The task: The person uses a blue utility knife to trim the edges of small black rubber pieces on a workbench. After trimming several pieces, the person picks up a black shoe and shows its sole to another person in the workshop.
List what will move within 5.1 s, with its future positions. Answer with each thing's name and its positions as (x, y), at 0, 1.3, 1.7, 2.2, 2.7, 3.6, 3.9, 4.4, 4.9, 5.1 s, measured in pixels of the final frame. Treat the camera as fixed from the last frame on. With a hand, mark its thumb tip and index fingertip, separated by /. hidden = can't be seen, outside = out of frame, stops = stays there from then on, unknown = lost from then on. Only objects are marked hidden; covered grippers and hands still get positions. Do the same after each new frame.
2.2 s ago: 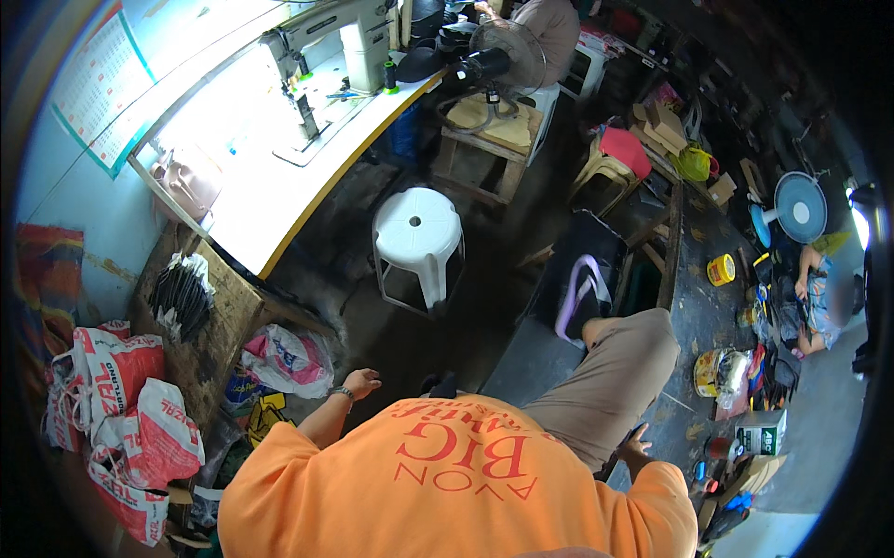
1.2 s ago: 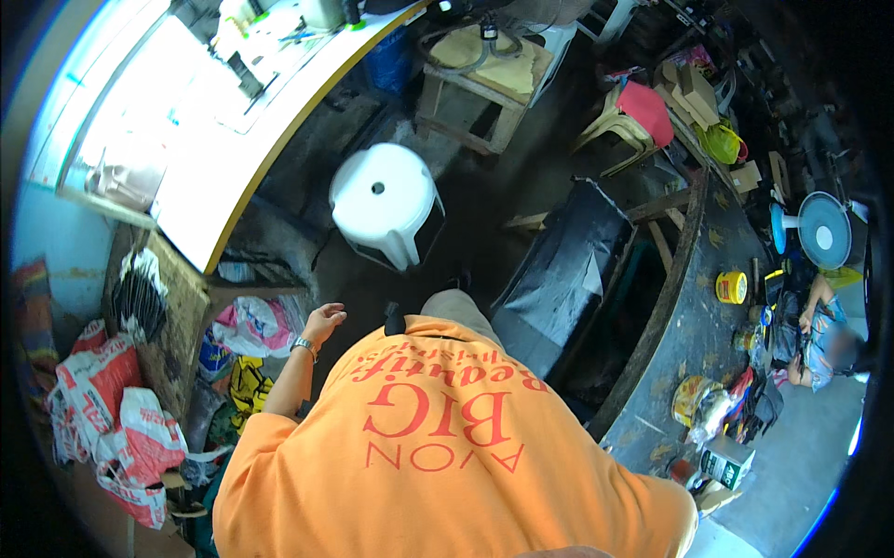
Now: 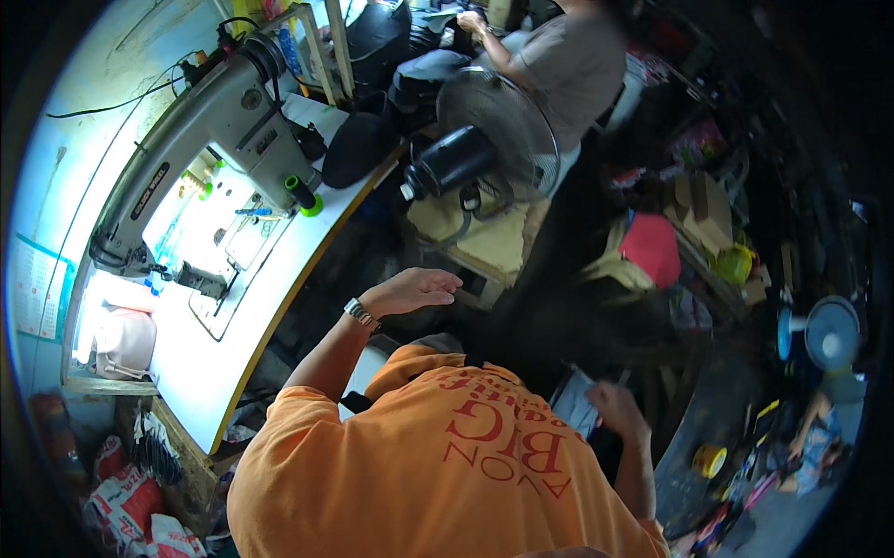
left hand: (451, 299)/(460, 286) (422, 90)/(418, 89) (470, 61)/(461, 61) (448, 59)/(441, 58) (443, 136)/(428, 136) (474, 245)/(462, 245) (479, 241)/(465, 241) (486, 249)/(473, 251) (481, 234)/(468, 237) (482, 231)/(469, 234)
right hand: (589, 397)/(592, 401) (444, 43)/(441, 40) (440, 48)/(437, 38) (419, 49)/(419, 39) (406, 47)/(401, 32) (398, 27)/(383, 13) (399, 28)/(384, 16) (404, 22)/(391, 23) (421, 38)/(405, 33) (419, 37)/(409, 33)

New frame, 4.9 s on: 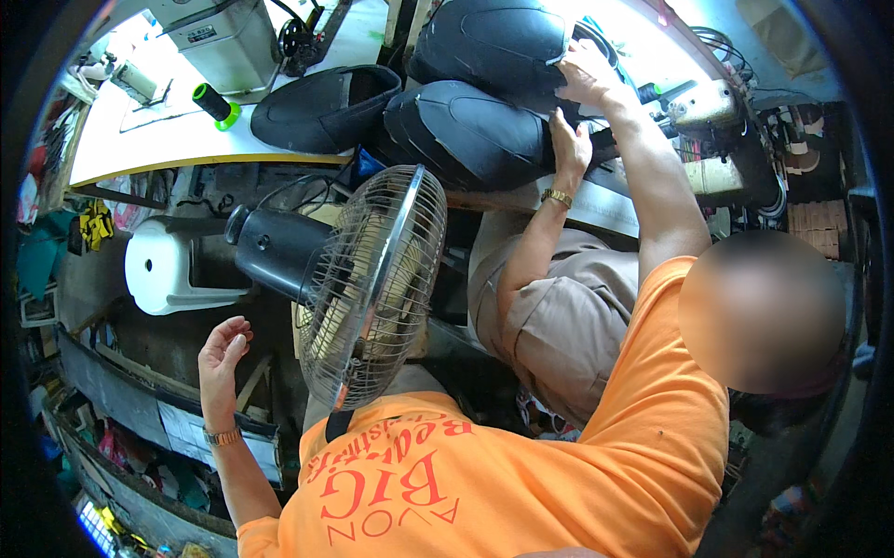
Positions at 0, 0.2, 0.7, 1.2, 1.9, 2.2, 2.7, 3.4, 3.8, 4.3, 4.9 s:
stack of black shoe uppers: (496, 46) (492, 50) (493, 51) (505, 40) (552, 81) (232, 295) (119, 235) (255, 238) (241, 228) (218, 286) (140, 348)
left hand: (241, 336)/(242, 319) (244, 335)/(246, 318) (221, 340)/(224, 321) (198, 317)/(202, 285) (225, 191)/(309, 166) (225, 228)/(310, 135) (103, 287)/(115, 196) (170, 356)/(188, 291) (150, 348)/(165, 288) (165, 376)/(170, 321) (151, 390)/(156, 337)
right hand: (564, 89)/(559, 64) (565, 85)/(564, 70) (564, 79)/(565, 80) (574, 61)/(574, 59) (642, 152)/(652, 100) (621, 287)/(694, 108) (165, 405)/(168, 318) (597, 170)/(577, 147) (599, 161)/(590, 146) (445, 301)/(431, 251) (208, 470)/(175, 440)

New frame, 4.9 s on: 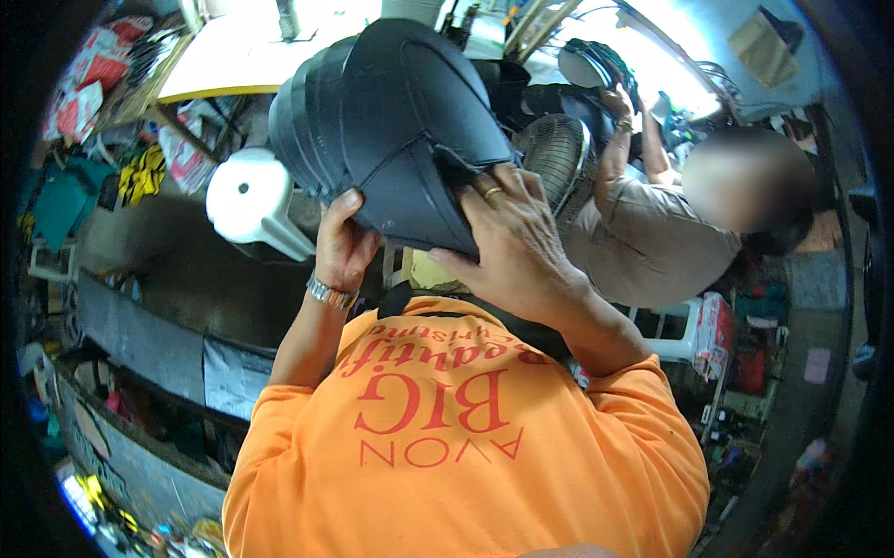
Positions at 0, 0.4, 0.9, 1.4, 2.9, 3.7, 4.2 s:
stack of black shoe uppers: (391, 137) (401, 165) (420, 124) (476, 78) (513, 80) (543, 75) (560, 75)
stack of teal-lined dark shoe uppers: (595, 67) (595, 67) (595, 67) (610, 99) (614, 133) (607, 106) (607, 98)
left hand: (352, 196)/(361, 164) (348, 201)/(374, 181) (345, 152)/(362, 141) (457, 101)/(451, 90) (565, 172)/(578, 145) (586, 129)/(588, 109) (593, 123)/(597, 105)
right hand: (444, 249)/(454, 184) (435, 279)/(448, 213) (626, 157)/(709, 159) (628, 142)/(653, 119) (650, 147)/(645, 129) (660, 119)/(681, 101) (686, 120)/(692, 97)

